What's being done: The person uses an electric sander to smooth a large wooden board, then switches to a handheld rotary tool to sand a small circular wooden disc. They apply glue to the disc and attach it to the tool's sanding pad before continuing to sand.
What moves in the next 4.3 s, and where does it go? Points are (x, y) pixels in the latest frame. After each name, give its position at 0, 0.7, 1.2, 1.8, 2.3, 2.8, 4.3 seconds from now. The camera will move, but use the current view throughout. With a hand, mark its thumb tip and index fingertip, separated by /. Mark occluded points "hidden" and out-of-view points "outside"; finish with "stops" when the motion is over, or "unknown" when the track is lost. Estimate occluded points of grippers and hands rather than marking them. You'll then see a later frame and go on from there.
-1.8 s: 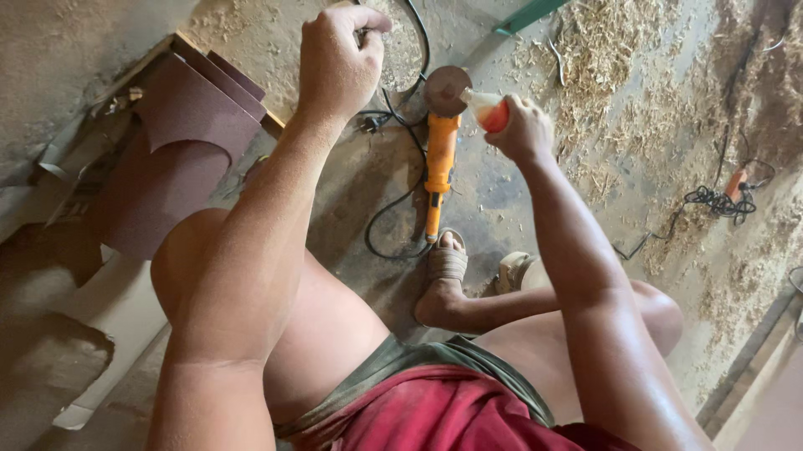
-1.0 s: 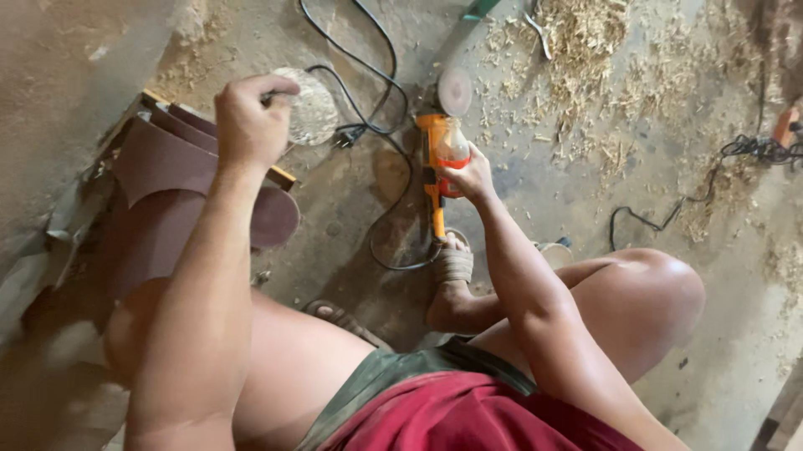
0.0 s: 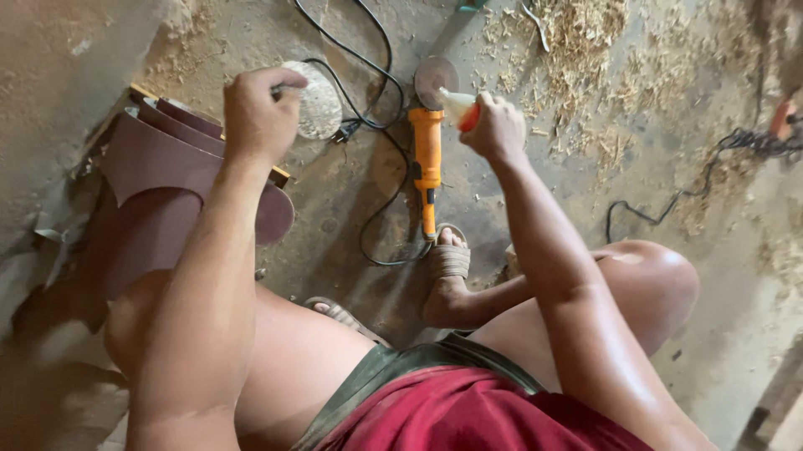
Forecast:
glue bottle with red-orange label: (464, 111) (475, 97) (475, 95) (477, 94) (478, 94) (478, 97) (488, 125)
round sandpaper disc: (309, 103) (314, 92) (318, 93) (313, 86) (309, 78) (308, 66) (349, 53)
left hand: (299, 71)/(315, 64) (305, 60)/(323, 45) (308, 57)/(300, 24) (302, 52)/(296, 21) (294, 44)/(288, 11) (286, 35)/outside (328, 43)/(321, 6)
right hand: (458, 131)/(473, 101) (476, 107)/(487, 78) (476, 115)/(488, 78) (478, 113)/(491, 81) (481, 112)/(492, 78) (469, 117)/(488, 84) (465, 138)/(474, 91)

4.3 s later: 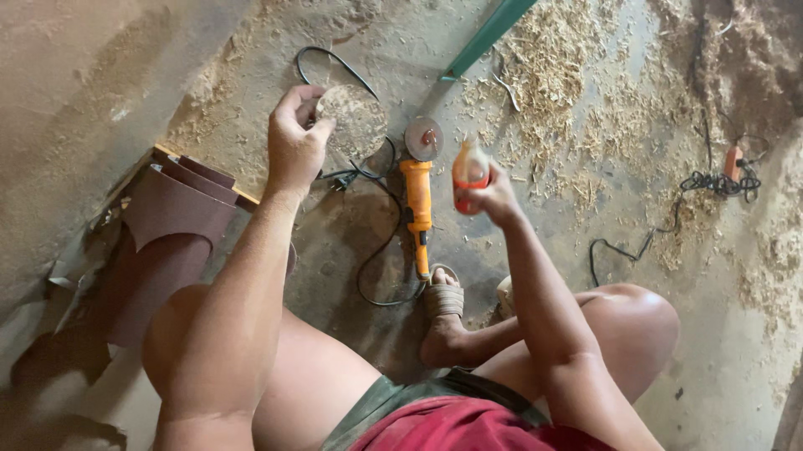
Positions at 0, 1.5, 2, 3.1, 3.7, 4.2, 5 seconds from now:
orange angle grinder: (418, 190) (418, 190) (418, 190) (428, 185) (515, 213) outside outside
glue bottle with red-orange label: (470, 178) (351, 184) (255, 139) (225, 139) (225, 139) (225, 139) hidden
round sandpaper disc: (350, 121) (340, 111) (165, 96) (503, 109) (706, 160) hidden outside
left hand: (332, 114)/(327, 87) (314, 119)/(303, 90) (146, 130)/(102, 97) (442, 172)/(397, 163) (538, 229)/(509, 231) outside outside
right hand: (451, 189)/(457, 150) (346, 211)/(352, 158) (238, 159)/(247, 110) (517, 77)/(500, 75) (750, 142)/(709, 140) unknown

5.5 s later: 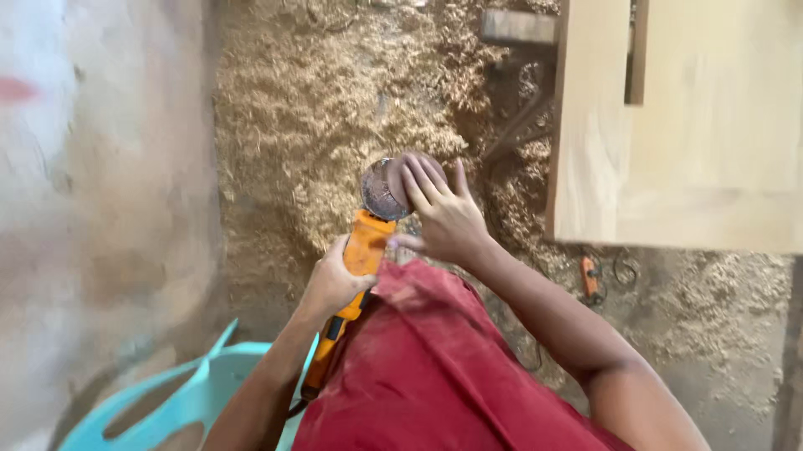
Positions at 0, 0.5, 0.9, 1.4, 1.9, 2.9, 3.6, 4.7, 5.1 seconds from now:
orange angle grinder: (361, 254) (315, 0) outside outside outside outside outside outside outside
round sandpaper disc: (415, 180) outside outside outside outside outside outside outside outside
left hand: (376, 274)/(358, 233) (337, 44)/(325, 18) outside outside outside outside outside outside outside
right hand: (379, 253)/(403, 169) (327, 27)/outside outside outside outside outside outside outside outside

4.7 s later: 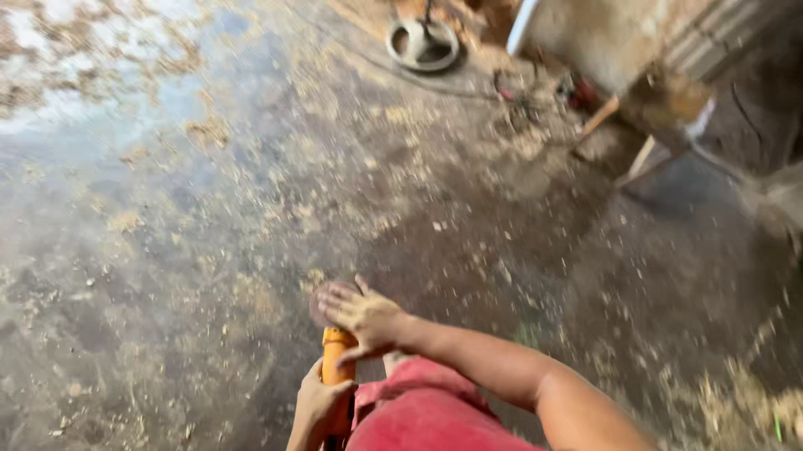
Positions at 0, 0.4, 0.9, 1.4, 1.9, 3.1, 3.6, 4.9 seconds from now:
orange angle grinder: (336, 361) (279, 215) (229, 91) outside outside outside outside outside
round sandpaper disc: (334, 304) (275, 160) (241, 41) outside outside outside outside outside
left hand: (350, 379)/(337, 357) (291, 230)/(279, 218) (235, 97)/(230, 93) outside outside outside outside outside
right hand: (343, 366)/(327, 303) (286, 206)/(274, 163) (247, 76)/(233, 39) outside outside outside outside outside

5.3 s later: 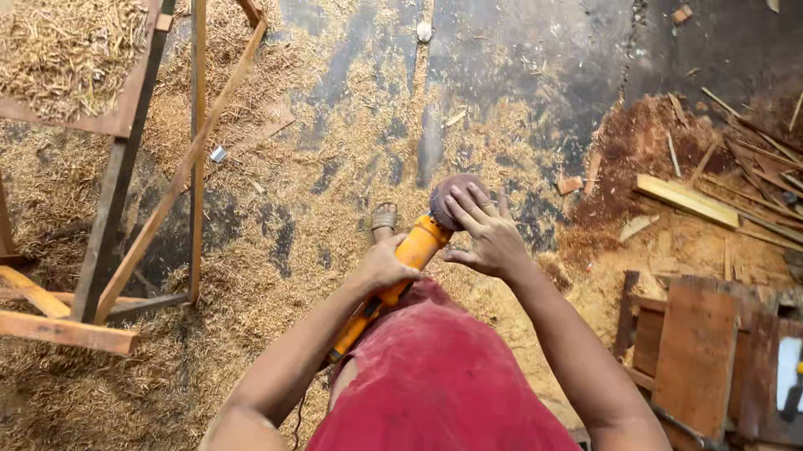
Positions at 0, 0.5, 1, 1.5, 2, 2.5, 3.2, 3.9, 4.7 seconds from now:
orange angle grinder: (410, 254) (452, 103) outside outside outside outside outside stops
round sandpaper disc: (460, 202) (509, 54) outside outside outside outside outside outside outside
left hand: (418, 279)/(409, 241) (456, 118)/(451, 97) (538, 3)/outside outside outside outside outside stops
right hand: (442, 262)/(450, 199) (505, 86)/(515, 55) outside outside outside outside outside outside outside

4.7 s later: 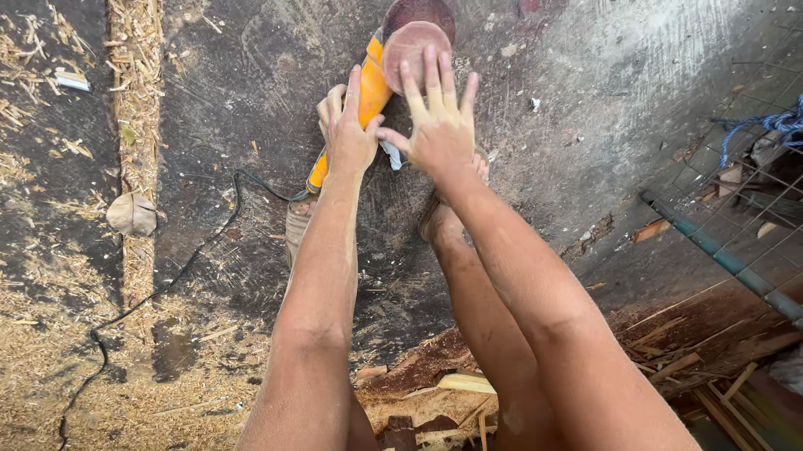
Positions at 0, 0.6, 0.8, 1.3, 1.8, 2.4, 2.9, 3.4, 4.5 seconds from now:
orange angle grinder: (369, 88) (369, 85) (373, 88) (368, 89) (366, 84) (367, 78) (370, 46) (366, 45) (347, 37)
round sandpaper disc: (417, 58) (424, 54) (439, 70) (497, 48) (415, 24) (408, 37) (408, 9) (394, 40) outside
left hand: (379, 123)/(353, 70) (380, 119)/(351, 65) (379, 123)/(350, 67) (375, 124)/(346, 72) (375, 120)/(345, 65) (377, 100)/(353, 54) (384, 77)/(353, 24) (384, 77)/(353, 25) (365, 66)/(328, 9)
right hand: (368, 126)/(406, 48) (409, 93)/(414, 70) (445, 105)/(444, 88) (531, 57)/(514, 45) (424, 73)/(420, 50) (380, 47)/(396, 11) (380, 30)/outside (396, 58)/(393, 32) outside

